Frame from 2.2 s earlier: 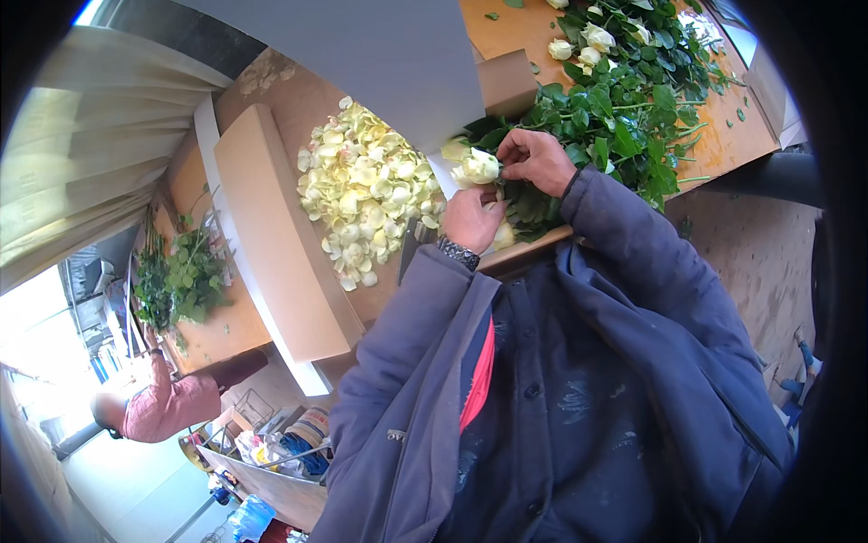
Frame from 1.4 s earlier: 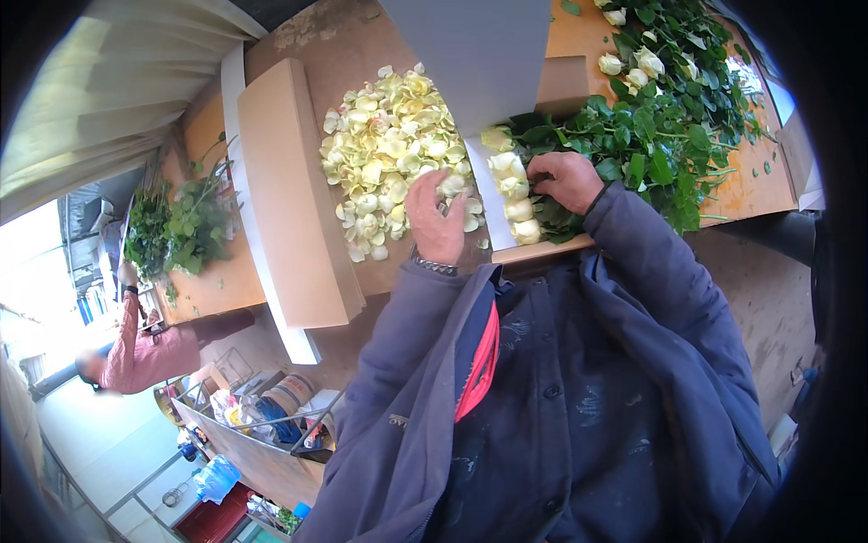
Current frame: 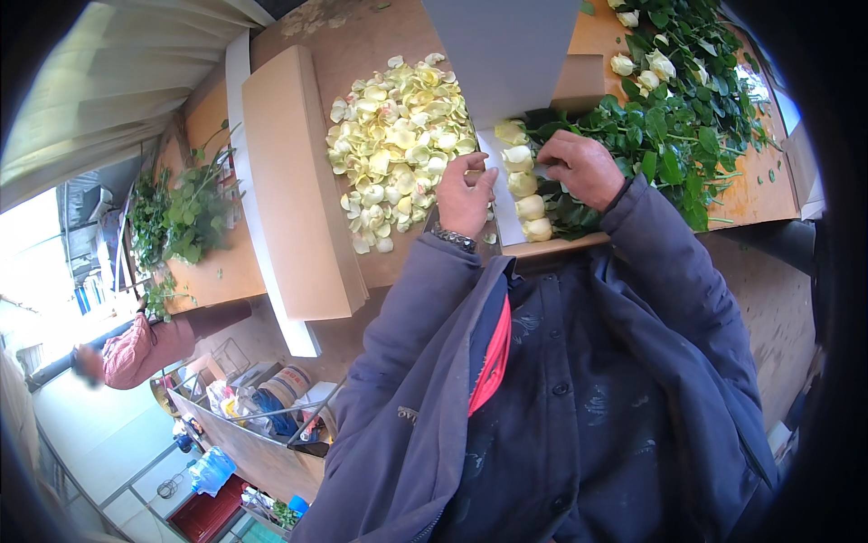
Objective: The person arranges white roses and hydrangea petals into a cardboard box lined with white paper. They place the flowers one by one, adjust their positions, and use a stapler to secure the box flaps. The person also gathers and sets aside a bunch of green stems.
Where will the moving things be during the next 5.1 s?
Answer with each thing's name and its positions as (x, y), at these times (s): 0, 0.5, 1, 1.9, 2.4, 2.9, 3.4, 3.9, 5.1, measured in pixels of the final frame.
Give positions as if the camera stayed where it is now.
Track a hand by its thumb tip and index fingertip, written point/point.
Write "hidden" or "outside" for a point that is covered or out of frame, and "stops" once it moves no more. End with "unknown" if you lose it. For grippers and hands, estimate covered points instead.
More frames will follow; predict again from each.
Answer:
white rose: (517, 159) (517, 158) (516, 155) (528, 144) (531, 152) (512, 134) stops
left hand: (492, 174)/(483, 159) (517, 181)/(501, 161) (504, 166)/(493, 154) (531, 184)/(491, 132) (530, 189)/(518, 147) (531, 190)/(519, 148) (494, 170)/(476, 147) (491, 149)/(487, 143) (531, 144)/(527, 140)
right hand: (551, 173)/(545, 159) (541, 161)/(532, 140) (538, 160)/(531, 139) (557, 153)/(539, 126) (559, 162)/(548, 144) (548, 142)/(534, 121) (544, 157)/(526, 123) stops

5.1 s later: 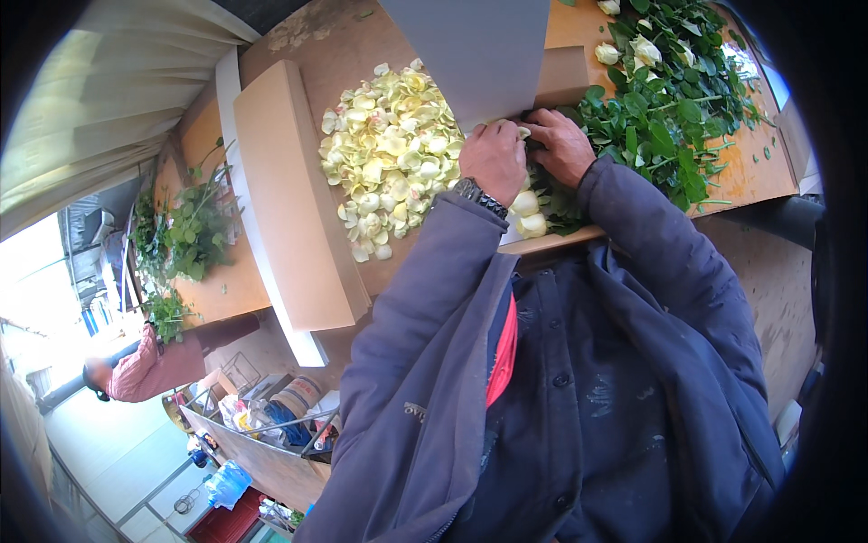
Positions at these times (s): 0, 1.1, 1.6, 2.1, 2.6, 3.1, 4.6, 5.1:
white paper strip: (475, 65) (475, 65) (475, 65) (475, 65) (475, 65) (475, 65) (506, 34) (542, 192)
left hand: (520, 141)/(515, 138) (535, 146)/(534, 143) (421, 181)/(411, 164) (477, 170)/(472, 152) (499, 193)/(494, 182) (503, 202)/(499, 196) (459, 84)/(461, 63) (511, 252)/(514, 240)
right hand: (535, 153)/(516, 125) (532, 149)/(516, 125) (537, 155)/(515, 124) (533, 151)/(514, 120) (562, 219)/(557, 206) (549, 229)/(545, 217) (571, 100)/(561, 85) (540, 205)/(512, 143)

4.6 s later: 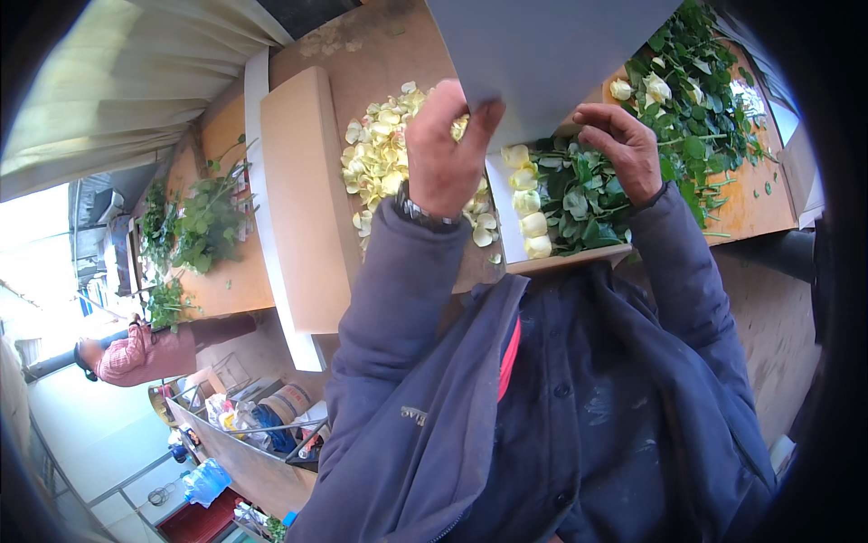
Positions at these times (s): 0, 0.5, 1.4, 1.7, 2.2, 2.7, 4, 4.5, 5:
white paper strip: (536, 65) (554, 214) (539, 250) stops
black stapler: (443, 239) (443, 239) (455, 236) (438, 260) (470, 269) (485, 266) (480, 278) (431, 265) (432, 271)
left hand: (490, 106)/(493, 87) (520, 270)/(524, 258) (470, 259)/(440, 241) (438, 263)/(449, 260) (468, 290)/(458, 255) (476, 278)/(482, 247) (457, 283)/(460, 260) (429, 288)/(414, 268) (440, 285)/(417, 267)
right hand: (586, 131)/(578, 116) (549, 228)/(528, 168) (570, 251)/(527, 189) (571, 252)/(527, 189) unknown

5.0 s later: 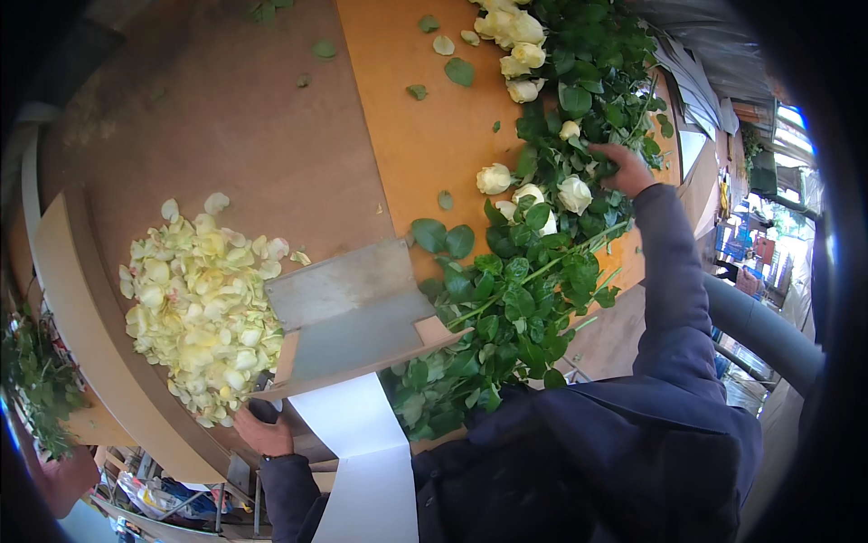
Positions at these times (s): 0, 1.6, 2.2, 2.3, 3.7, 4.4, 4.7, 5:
black stapler: (263, 409) (267, 396) (264, 395) (262, 395) (265, 394) (262, 394) (263, 394) (266, 386)
white rose: (570, 132) (545, 145) (665, 116) (670, 113) (568, 128) (691, 121) (664, 117) (578, 118)
white rose: (575, 194) (531, 164) (638, 101) (642, 96) (553, 147) (665, 121) (637, 126) (548, 130)
right hand: (610, 176)/(591, 147) (563, 166)/(547, 140) (631, 119)/(637, 100) (635, 112)/(642, 95) (570, 158)/(558, 137) (657, 132)/(662, 106) (635, 134)/(635, 109) (568, 134)/(566, 105)

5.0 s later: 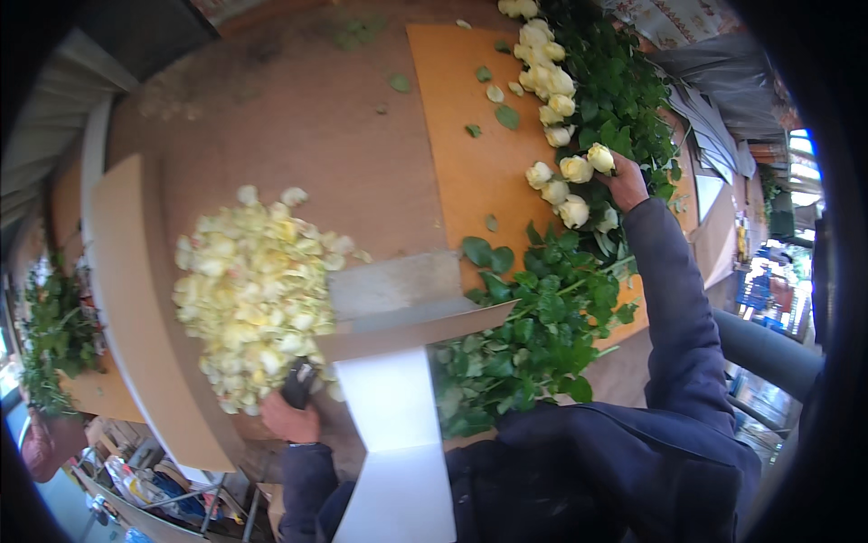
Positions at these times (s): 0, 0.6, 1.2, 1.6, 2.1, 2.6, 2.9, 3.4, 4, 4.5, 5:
black stapler: (300, 381) (295, 378) (283, 391) stops
white rose: (601, 157) (650, 144) (622, 126) (578, 188) (557, 152) (582, 146) (587, 152) (589, 163) (620, 153) (606, 154) (617, 154)
white rose: hidden hidden hidden hidden hidden (618, 75) (629, 88) (608, 124) (655, 139) (655, 150) (650, 157)
large white rose: hidden hidden hidden (561, 80) (561, 80) (598, 99) (577, 118) (586, 126) (626, 120) (620, 125) (630, 123)
white rose: (576, 168) (563, 198) (563, 198) hidden hidden hidden hidden hidden hidden hidden hidden
left hand: (303, 401)/(281, 392) (296, 390)/(264, 373) outside (624, 167)/(612, 149) (595, 137)/(582, 125) (619, 140)/(617, 120) (621, 147)/(622, 133) (620, 157)/(623, 151) (655, 147)/(642, 127) (639, 144)/(627, 131) (653, 156)/(643, 131)
right hand: (594, 174)/(592, 149) (668, 159)/(661, 133) (645, 141)/(638, 127) (650, 171)/(634, 134) (590, 96)/(573, 55) (629, 102)/(613, 64) (638, 102)/(621, 80) (620, 127)/(593, 95) (653, 138)/(637, 99) (669, 136)/(650, 115) (666, 148)/(655, 137)

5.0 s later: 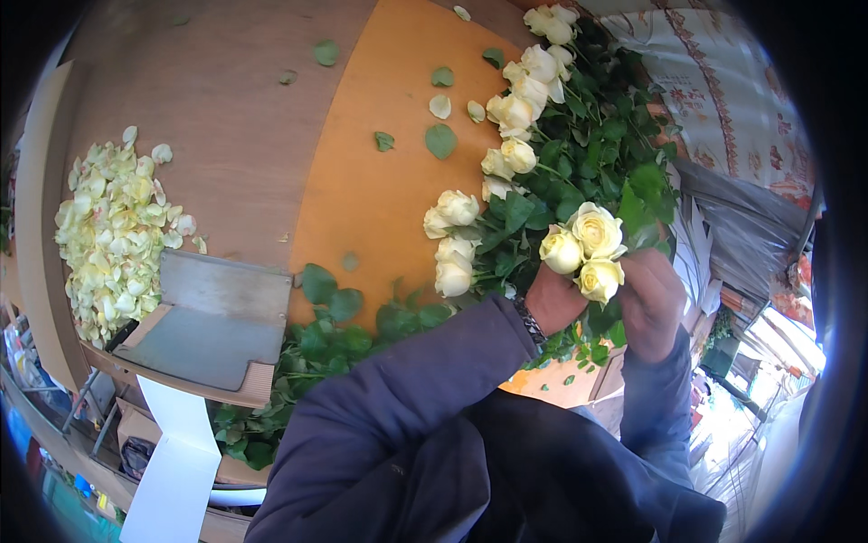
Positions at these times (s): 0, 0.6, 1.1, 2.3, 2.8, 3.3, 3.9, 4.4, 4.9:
white rose: (560, 250) (560, 337) (555, 362) (522, 256) (545, 275) (545, 283) stops
white rose: (599, 278) (578, 301) (577, 336) (525, 294) (542, 310) (541, 317) stops
large white rose: (595, 231) (615, 322) (616, 353) (558, 267) (567, 283) (564, 292) stops
white rose: (517, 155) (517, 155) (517, 155) (517, 155) (517, 155) (503, 154) (597, 156) (550, 180) (548, 171)
left hand: (606, 275)/(612, 242) (605, 310)/(617, 289) (613, 331)/(624, 300) (539, 248)/(566, 242) (568, 269)/(587, 271) (570, 273)/(585, 282) (568, 265)/(590, 275) stops
right hand: (627, 281)/(621, 263) (661, 278)/(658, 241) (607, 321)/(593, 269) (595, 129)/(593, 90) (600, 165)/(601, 133) (548, 190)/(548, 152) (597, 193)/(591, 163) (563, 197)/(551, 176) (562, 193)/(553, 167)

